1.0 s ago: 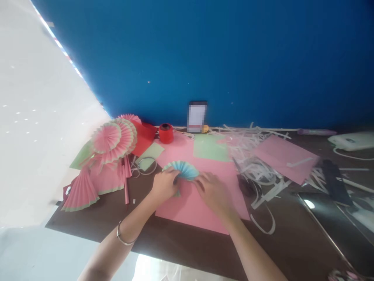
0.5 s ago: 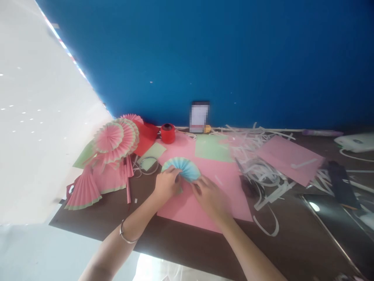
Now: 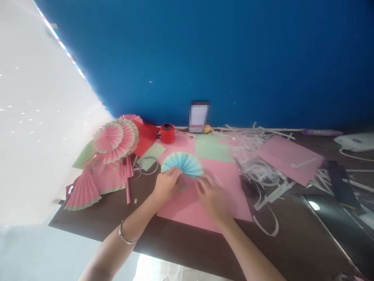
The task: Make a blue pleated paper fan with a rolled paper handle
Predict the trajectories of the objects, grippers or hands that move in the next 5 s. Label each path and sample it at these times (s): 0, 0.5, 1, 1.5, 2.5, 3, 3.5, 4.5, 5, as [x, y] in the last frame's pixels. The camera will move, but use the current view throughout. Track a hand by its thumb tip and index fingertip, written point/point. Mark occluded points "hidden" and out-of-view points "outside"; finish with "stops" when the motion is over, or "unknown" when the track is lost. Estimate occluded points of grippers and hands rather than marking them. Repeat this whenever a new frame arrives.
blue pleated paper fan: [182, 165] [184, 166] [181, 163] [178, 176] [180, 175] [183, 178] [187, 176] [193, 170] [194, 169]
green rolled paper handle: hidden hidden hidden [200, 177] hidden hidden hidden [210, 208] [210, 208]
left hand: [175, 176]/[179, 177] [177, 179]/[180, 180] [177, 180]/[180, 181] [174, 169]/[175, 166] [185, 176]/[187, 179] [181, 183]/[183, 164] [180, 187]/[179, 164] [181, 172]/[173, 158] [188, 176]/[189, 171]
right hand: [198, 181]/[194, 180] [200, 181]/[198, 178] [205, 178]/[198, 172] [203, 179]/[198, 163] [202, 184]/[191, 182] [197, 183]/[191, 184] [207, 177]/[204, 176] [202, 174]/[203, 174] [204, 173]/[202, 174]

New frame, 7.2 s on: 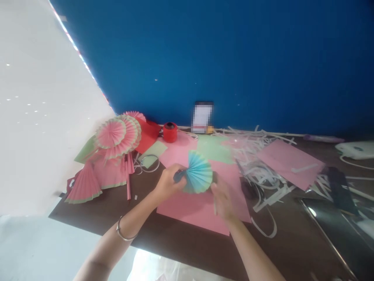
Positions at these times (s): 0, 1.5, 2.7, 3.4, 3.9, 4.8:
blue pleated paper fan: [196, 173] [192, 193] [193, 195] [192, 195] [193, 196] [189, 201]
left hand: [182, 177]/[186, 172] [185, 181]/[192, 182] [186, 181]/[191, 183] [187, 182]/[191, 184] [186, 183]/[191, 185] [185, 189]/[191, 192]
right hand: [209, 178]/[203, 176] [204, 189]/[196, 191] [209, 189]/[198, 189] [202, 188]/[195, 189] [208, 190]/[205, 195] [198, 196]/[195, 201]

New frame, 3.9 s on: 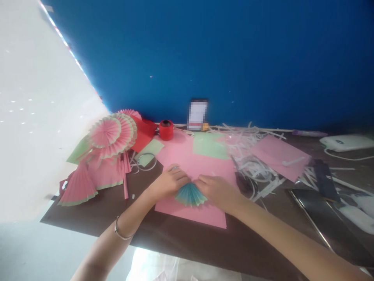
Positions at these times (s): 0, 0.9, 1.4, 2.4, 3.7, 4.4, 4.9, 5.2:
blue pleated paper fan: [191, 192] [187, 197] [184, 199] [186, 196] [187, 196] [186, 197] stops
green rolled paper handle: hidden hidden [220, 235] [199, 191] hidden hidden hidden hidden
left hand: [184, 180]/[188, 181] [183, 186]/[188, 188] [182, 187]/[182, 190] [182, 185]/[184, 187] [178, 182]/[183, 186] [182, 185]/[185, 186] stops
right hand: [205, 185]/[202, 191] [196, 192]/[193, 197] [197, 198]/[193, 201] [196, 185]/[194, 189] [208, 191]/[193, 187] [195, 190]/[190, 190] [196, 191]/[191, 193] [198, 192]/[191, 194]

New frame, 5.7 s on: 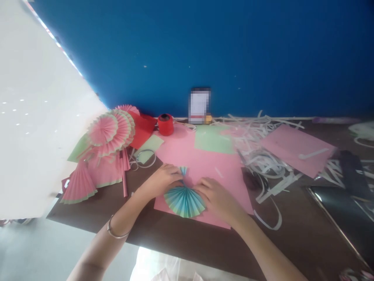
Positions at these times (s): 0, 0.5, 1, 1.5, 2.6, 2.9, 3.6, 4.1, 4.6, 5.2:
blue pleated paper fan: [185, 197] [186, 195] [185, 195] [185, 193] [187, 180] [188, 179] [189, 170] [190, 168] [190, 168] [186, 174]
left hand: [183, 183]/[182, 183] [178, 180]/[184, 188] [177, 182]/[184, 188] [172, 177]/[183, 182] [189, 194]/[185, 176] [183, 186]/[183, 172] [174, 166]/[168, 154] [179, 167]/[179, 156] [181, 172]/[178, 152] [182, 173]/[182, 164]
right hand: [200, 191]/[192, 194] [197, 190]/[187, 186] [194, 186]/[186, 188] [192, 180]/[185, 185] [193, 180]/[190, 183] [197, 180]/[192, 184] [203, 180]/[192, 180] [202, 180]/[193, 171] [203, 179]/[196, 169] [201, 182]/[194, 179]

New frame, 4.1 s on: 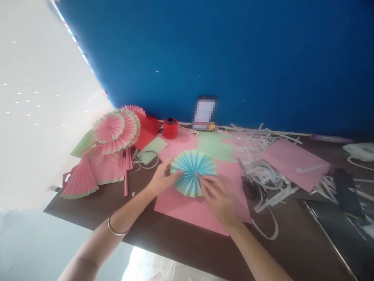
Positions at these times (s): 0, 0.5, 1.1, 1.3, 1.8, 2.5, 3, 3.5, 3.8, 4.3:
blue pleated paper fan: [193, 173] [194, 172] [189, 178] [189, 178] [187, 174] [188, 188] [185, 186] [188, 175] [187, 173] [183, 173]
green rolled paper handle: hidden hidden hidden hidden [235, 185] [237, 202] [237, 203] [243, 208] [246, 207] [243, 195]
left hand: [183, 171]/[183, 160] [185, 176]/[182, 156] [185, 177]/[185, 168] [186, 177]/[186, 169] [181, 171]/[179, 164] [190, 186]/[189, 175] [186, 179]/[187, 163] [181, 184]/[186, 177] [172, 172]/[183, 173] [166, 146]/[169, 135]
right hand: [204, 186]/[197, 176] [205, 184]/[199, 174] [203, 187]/[197, 183] [202, 186]/[196, 182] [212, 180]/[209, 169] [203, 190]/[195, 183] [201, 188]/[197, 178] [201, 185]/[196, 184] [208, 184]/[197, 182] [211, 184]/[204, 172]

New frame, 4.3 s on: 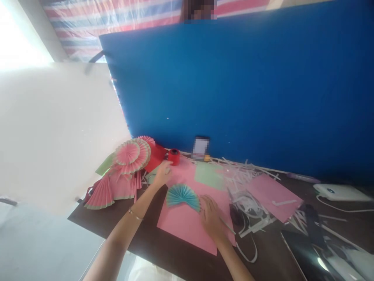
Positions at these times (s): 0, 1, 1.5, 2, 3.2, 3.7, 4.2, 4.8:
red thread spool: [174, 157] [212, 187] [213, 190] hidden [199, 184] [206, 187] [203, 181] [201, 179]
left hand: [170, 172]/[173, 163] [213, 197]/[213, 180] [210, 196]/[214, 182] unknown
right hand: [204, 208]/[198, 197] [219, 203]/[221, 196] [214, 191]/[214, 193] [226, 190]/[224, 190] [231, 195]/[233, 187] [210, 187]/[209, 187] [222, 192]/[219, 194] [229, 193]/[227, 196]

